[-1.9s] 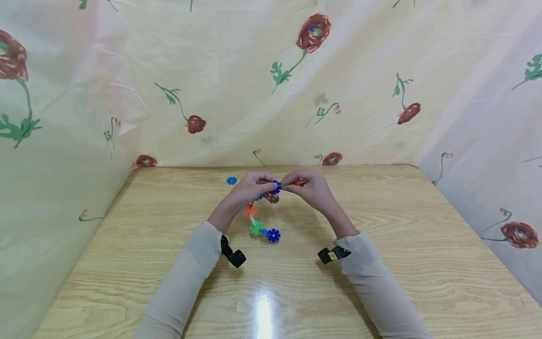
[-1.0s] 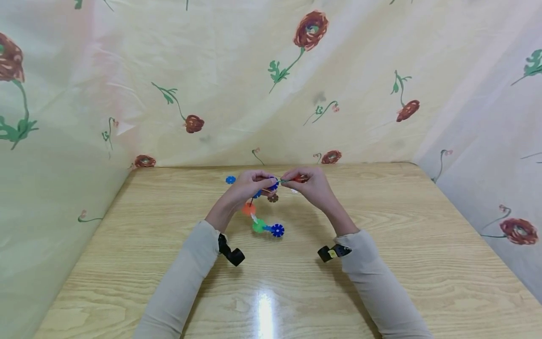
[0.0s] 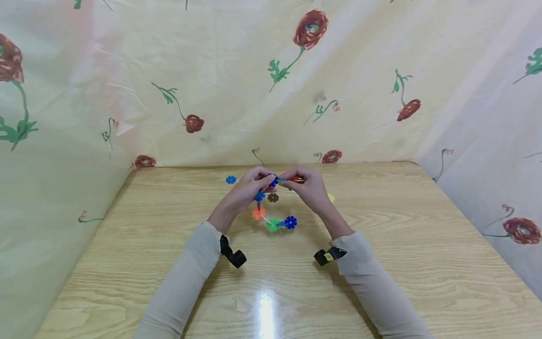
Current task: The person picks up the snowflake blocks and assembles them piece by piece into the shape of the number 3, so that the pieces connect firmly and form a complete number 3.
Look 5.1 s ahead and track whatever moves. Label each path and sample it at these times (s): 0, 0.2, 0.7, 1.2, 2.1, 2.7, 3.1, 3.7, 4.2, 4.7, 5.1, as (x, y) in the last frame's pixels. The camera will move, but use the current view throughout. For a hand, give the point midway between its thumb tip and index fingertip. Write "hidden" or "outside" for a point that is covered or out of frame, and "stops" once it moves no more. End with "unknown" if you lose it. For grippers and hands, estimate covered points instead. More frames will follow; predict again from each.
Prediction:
multicolored snowflake block assembly: (259, 202) (259, 202) (258, 203) (253, 203) (253, 203) (251, 203) stops
yellow snowflake block: (331, 199) (331, 199) (331, 199) (330, 199) (328, 199) (309, 179) (302, 178) (295, 178) (293, 179) (293, 179) (292, 183)
right hand: (289, 180) (287, 179) (288, 177) (298, 178) (338, 200) (318, 177) (311, 176) (304, 178) (302, 180) (300, 179) (295, 184)

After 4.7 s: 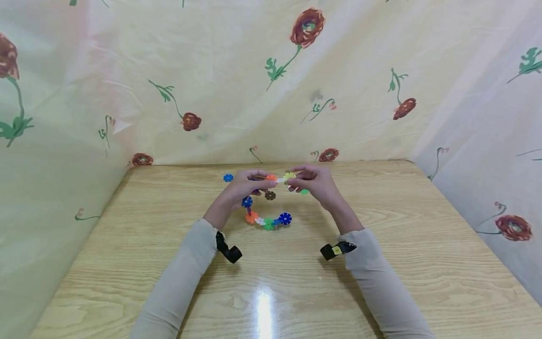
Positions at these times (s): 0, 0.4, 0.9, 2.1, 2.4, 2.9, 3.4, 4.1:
yellow snowflake block: (290, 177) (289, 181) (293, 182) (291, 194) (289, 196) (288, 196) (289, 200) (290, 202)
blue snowflake block: (313, 188) (313, 188) (313, 188) (313, 188) (313, 188) (313, 188) (312, 188) (299, 179)
left hand: (284, 181) (283, 182) (278, 173) (280, 189) (280, 190) (279, 191) (279, 193) (281, 195)
right hand: (297, 177) (292, 182) (294, 183) (295, 197) (301, 187) (320, 185) (322, 189) (308, 178)

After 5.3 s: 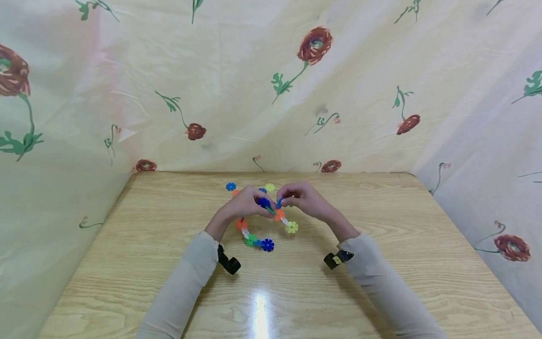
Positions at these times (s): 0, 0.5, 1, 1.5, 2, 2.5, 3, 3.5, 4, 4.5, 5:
multicolored snowflake block assembly: (243, 219) (242, 219) (244, 220) (241, 220) (239, 217) (240, 214) stops
yellow snowflake block: (291, 227) (290, 230) (287, 243) (287, 243) (287, 243) (287, 243) (288, 242) (295, 210) (293, 197) (293, 196) (288, 193)
blue snowflake block: (279, 203) (277, 207) (279, 209) (276, 207) (274, 201) (270, 194) (269, 190) (267, 185) stops
left hand: (283, 213) (283, 214) (284, 215) (282, 214) (279, 210) (278, 201) (278, 199) (277, 193) (277, 193) (279, 194) (274, 195)
right hand: (287, 202) (286, 206) (288, 209) (284, 206) (286, 200) (297, 230) (295, 244) (303, 209) (304, 197) (303, 195) (300, 193)

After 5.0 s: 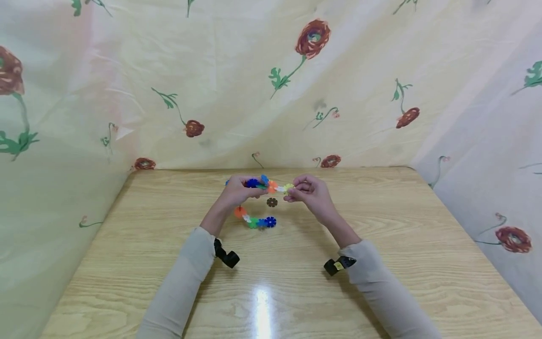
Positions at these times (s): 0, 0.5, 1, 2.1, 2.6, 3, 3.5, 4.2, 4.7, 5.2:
multicolored snowflake block assembly: (240, 206) (239, 206) (240, 207) (243, 218) (247, 215) (251, 208) (259, 197) (260, 191) stops
yellow snowflake block: (288, 189) (288, 195) (288, 199) (292, 230) (294, 232) (292, 231) (287, 230) (277, 232) stops
blue snowflake block: (264, 179) (265, 180) (268, 185) (280, 207) (283, 208) (284, 204) (284, 202) (282, 204) stops
left hand: (274, 192) (276, 190) (277, 193) (285, 213) (284, 204) (278, 196) (290, 209) (285, 210) stops
right hand: (299, 189) (299, 194) (299, 198) (289, 202) (292, 203) (294, 201) (293, 199) (293, 202) (299, 191) (316, 192)

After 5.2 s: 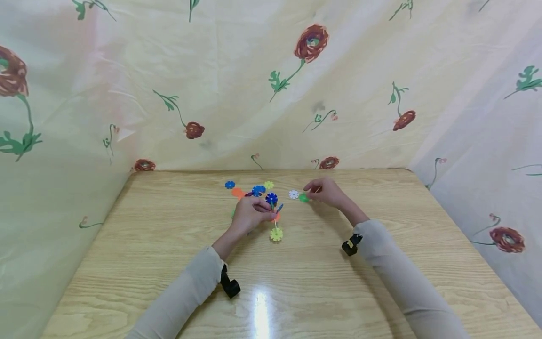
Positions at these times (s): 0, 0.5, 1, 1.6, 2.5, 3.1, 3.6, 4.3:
multicolored snowflake block assembly: (257, 192) (260, 191) (263, 188) (262, 188) (263, 185) (260, 188) (256, 194) (242, 220)
blue snowflake block: (280, 208) (281, 209) (281, 210) (281, 209) (279, 208) (279, 209) (279, 210) (272, 217)
green snowflake block: (304, 198) (304, 198) (302, 197) (291, 201) (286, 203) (285, 202) (283, 203) (272, 209)
right hand: (315, 193) (313, 199) (311, 197) (300, 198) (295, 202) (295, 199) (291, 201) (280, 204)

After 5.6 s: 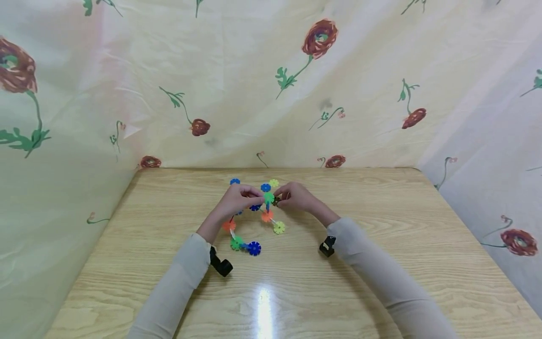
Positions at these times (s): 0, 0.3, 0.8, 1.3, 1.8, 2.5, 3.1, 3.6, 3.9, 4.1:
brown snowflake block: (276, 202) (277, 202) (282, 202) (285, 189) (280, 189) (279, 190) (279, 190) stops
right hand: (284, 201) (285, 203) (293, 201) (294, 188) (289, 188) (289, 189) (288, 190) (285, 191) (284, 190) (289, 184)

